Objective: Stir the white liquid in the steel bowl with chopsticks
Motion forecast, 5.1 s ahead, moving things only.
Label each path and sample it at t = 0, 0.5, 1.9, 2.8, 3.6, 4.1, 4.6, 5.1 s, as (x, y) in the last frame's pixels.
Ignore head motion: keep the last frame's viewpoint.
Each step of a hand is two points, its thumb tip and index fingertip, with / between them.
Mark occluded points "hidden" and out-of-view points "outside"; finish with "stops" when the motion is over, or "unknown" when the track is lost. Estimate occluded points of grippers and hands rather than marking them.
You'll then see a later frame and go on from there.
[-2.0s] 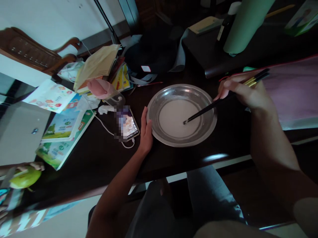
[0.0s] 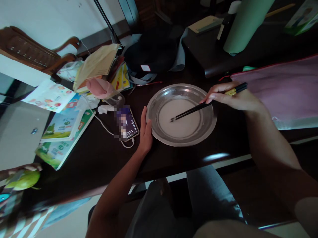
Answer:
pair of black chopsticks with gold bands: (209, 103) (213, 99) hidden (224, 94) (214, 97) (218, 94) (223, 92) (229, 93)

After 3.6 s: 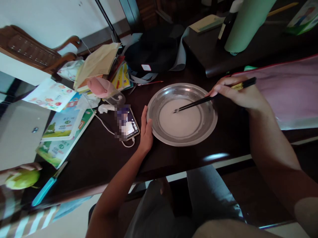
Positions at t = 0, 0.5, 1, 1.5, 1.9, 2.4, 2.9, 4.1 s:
pair of black chopsticks with gold bands: (215, 97) (219, 93) (224, 92) (230, 93) (229, 91) (228, 93) (225, 97) (227, 93)
right hand: (213, 87)/(211, 96) (215, 84)/(214, 93) (219, 81)/(217, 93) (222, 80)/(222, 93) (220, 81)/(219, 93) (221, 80)/(220, 93) (218, 85)/(218, 98) (219, 82)/(218, 94)

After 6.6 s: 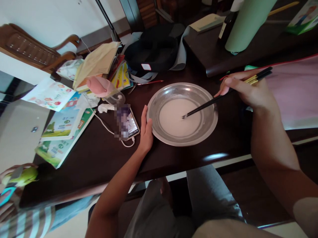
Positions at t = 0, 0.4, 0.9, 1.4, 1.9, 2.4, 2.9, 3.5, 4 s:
pair of black chopsticks with gold bands: (228, 94) (228, 93) (224, 98) (216, 104) (213, 102) (215, 97) (223, 92) (215, 103) (210, 104)
right hand: (218, 83)/(218, 95) (219, 83)/(218, 94) (217, 87)/(217, 98) (212, 94)/(213, 103) (211, 92)/(211, 101) (213, 88)/(212, 98) (216, 83)/(215, 94) (211, 92)/(212, 102) (209, 95)/(209, 104)

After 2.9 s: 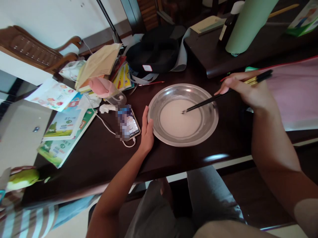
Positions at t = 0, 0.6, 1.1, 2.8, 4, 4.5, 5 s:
pair of black chopsticks with gold bands: (227, 93) (219, 103) (214, 104) (215, 103) (231, 95) (224, 101) (218, 103)
right hand: (220, 84)/(218, 95) (215, 92)/(216, 102) (213, 95)/(213, 104) (214, 95)/(213, 102) (222, 84)/(222, 95) (217, 90)/(217, 101) (215, 93)/(214, 102)

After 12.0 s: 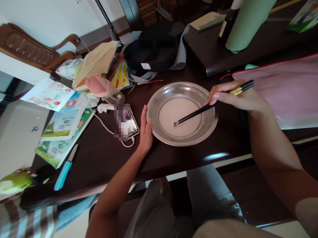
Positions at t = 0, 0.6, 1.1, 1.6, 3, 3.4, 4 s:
pair of black chopsticks with gold bands: (214, 104) (216, 97) (222, 93) (229, 92) (234, 91) (231, 90) (220, 101)
right hand: (211, 96)/(211, 103) (213, 89)/(211, 97) (217, 85)/(215, 95) (219, 82)/(218, 94) (226, 78)/(223, 93) (222, 80)/(219, 93) (214, 90)/(214, 101)

